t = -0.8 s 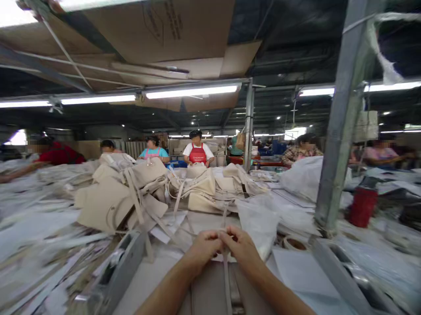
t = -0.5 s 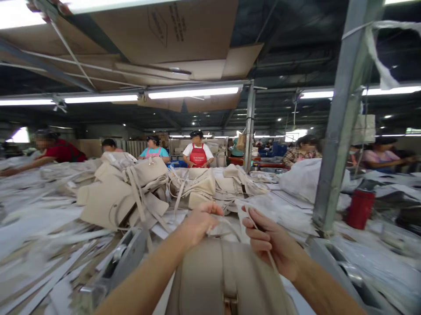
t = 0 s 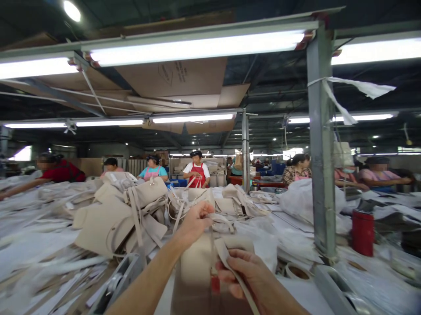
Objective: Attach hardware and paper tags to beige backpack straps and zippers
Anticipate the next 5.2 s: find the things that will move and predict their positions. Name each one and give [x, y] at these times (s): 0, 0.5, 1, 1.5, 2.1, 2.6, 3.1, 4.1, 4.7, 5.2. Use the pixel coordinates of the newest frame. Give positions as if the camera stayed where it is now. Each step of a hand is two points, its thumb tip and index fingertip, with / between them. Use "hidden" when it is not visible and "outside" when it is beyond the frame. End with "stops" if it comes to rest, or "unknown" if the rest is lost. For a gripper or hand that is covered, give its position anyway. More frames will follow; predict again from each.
beige backpack: [210, 273] [213, 269] [211, 266] [220, 278] [217, 283] [219, 289] [218, 288] [218, 285] [218, 271] [227, 266]
left hand: [212, 225]/[215, 214] [210, 225]/[218, 212] [217, 206]/[217, 215] [217, 256]/[223, 257] [220, 264]/[217, 266] [219, 270]/[217, 264] [223, 267]/[221, 265] [219, 255]/[212, 252] [219, 259]/[220, 266] [215, 239]/[211, 246]
right hand: [219, 256]/[220, 258] [214, 233]/[212, 230] [215, 233]/[216, 238] [222, 266]/[219, 270] [215, 261]/[214, 256] [218, 260]/[215, 253] [224, 261]/[220, 260] [220, 273]/[226, 278] [219, 269]/[216, 274] unknown

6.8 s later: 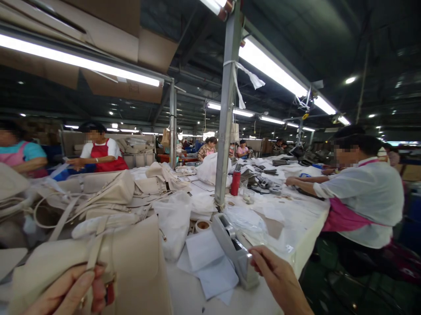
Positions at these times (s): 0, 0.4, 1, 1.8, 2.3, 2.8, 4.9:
beige backpack: hidden hidden [100, 307] [104, 306] [103, 302] outside outside
white wrapping paper sheet: [218, 278] [218, 278] [210, 283] [207, 278] [197, 265] outside outside
right hand: [248, 253]/[243, 256] [194, 226]/[197, 222] [224, 299]/[216, 289] [208, 284]/[207, 285] [205, 259]/[201, 256] outside [113, 245]/[104, 257]

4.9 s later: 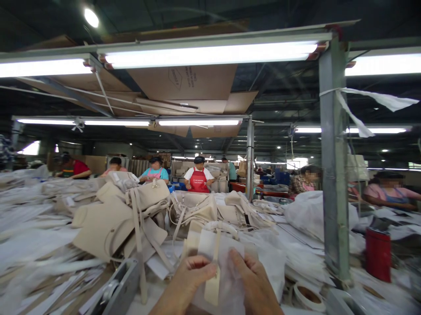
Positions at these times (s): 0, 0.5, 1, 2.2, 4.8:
beige backpack: [218, 280] [211, 294] [214, 293] [221, 283] [225, 278]
white wrapping paper sheet: [220, 270] [221, 276] [225, 276] [227, 272] [229, 268]
left hand: [218, 265]/[215, 274] [219, 266]/[215, 275] [210, 263]/[203, 264] [221, 268]/[228, 261] [217, 255]/[225, 258]
right hand: [230, 248]/[220, 256] [221, 251]/[218, 250] [216, 246]/[220, 235] [221, 245]/[223, 232] unknown

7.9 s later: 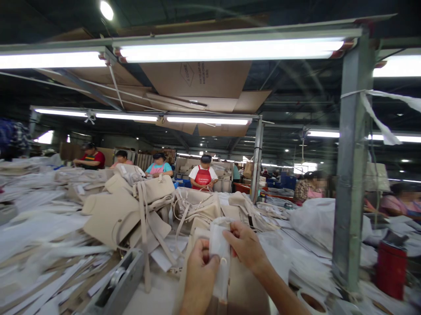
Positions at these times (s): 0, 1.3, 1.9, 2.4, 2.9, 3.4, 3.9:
beige backpack: [225, 276] [229, 288] [230, 285] [229, 277] [228, 274] [227, 275] [232, 293]
white wrapping paper sheet: [220, 261] [223, 262] [223, 270] [227, 268] [222, 267] [230, 271] [226, 271]
left hand: [221, 256]/[216, 250] [221, 273]/[223, 248] [229, 248]/[226, 252] [234, 240]/[229, 243] [230, 237]/[225, 245] [234, 241]/[226, 248] [232, 242]/[228, 244]
right hand: [224, 231]/[228, 239] [225, 237]/[229, 242] [224, 238]/[231, 245] [228, 236]/[230, 244] [231, 239]/[229, 252] [227, 234]/[228, 229] [226, 239]/[227, 229]

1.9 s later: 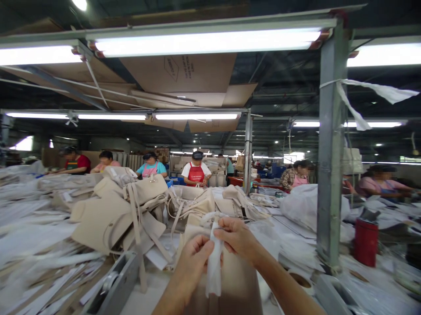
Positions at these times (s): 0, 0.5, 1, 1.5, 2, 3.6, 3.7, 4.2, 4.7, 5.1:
beige backpack: [220, 276] [220, 268] [219, 266] [218, 267] [223, 283] [216, 262] stops
white wrapping paper sheet: [214, 262] [218, 260] [213, 259] [220, 262] [218, 263] [218, 237] [220, 234] [222, 245] [216, 257] [213, 258]
left hand: [219, 240]/[217, 245] [223, 233]/[220, 236] [220, 230]/[216, 239] [223, 233]/[217, 241] [222, 235]/[218, 237] [223, 229]/[224, 242] [223, 232]/[225, 244] [227, 242]/[232, 249] [221, 232]/[220, 243] [216, 229]/[207, 240]
right hand: [214, 231]/[221, 238] [218, 229]/[220, 237] [221, 232]/[220, 244] [216, 228]/[219, 222] [216, 233]/[217, 223] unknown

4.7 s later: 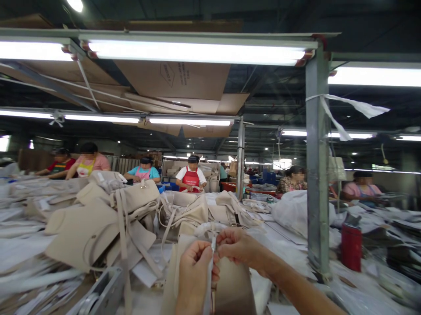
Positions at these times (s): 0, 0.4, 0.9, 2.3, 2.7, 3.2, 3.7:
beige backpack: [212, 280] [209, 279] [207, 272] [212, 299] stops
white wrapping paper sheet: [210, 273] [206, 274] [209, 266] [215, 285] [215, 280] [214, 285] [213, 279]
left hand: [215, 244]/[214, 256] [210, 241]/[200, 253] [209, 246]/[196, 253] [213, 265]/[213, 262] [223, 277]/[220, 273] [218, 298]/[225, 288] [220, 291]/[213, 290]
right hand: [221, 255]/[216, 250] [211, 247]/[214, 246] [211, 239]/[208, 245] [210, 288]/[212, 287] [206, 298]/[208, 283] [209, 299]/[209, 303] [214, 280]/[215, 292]

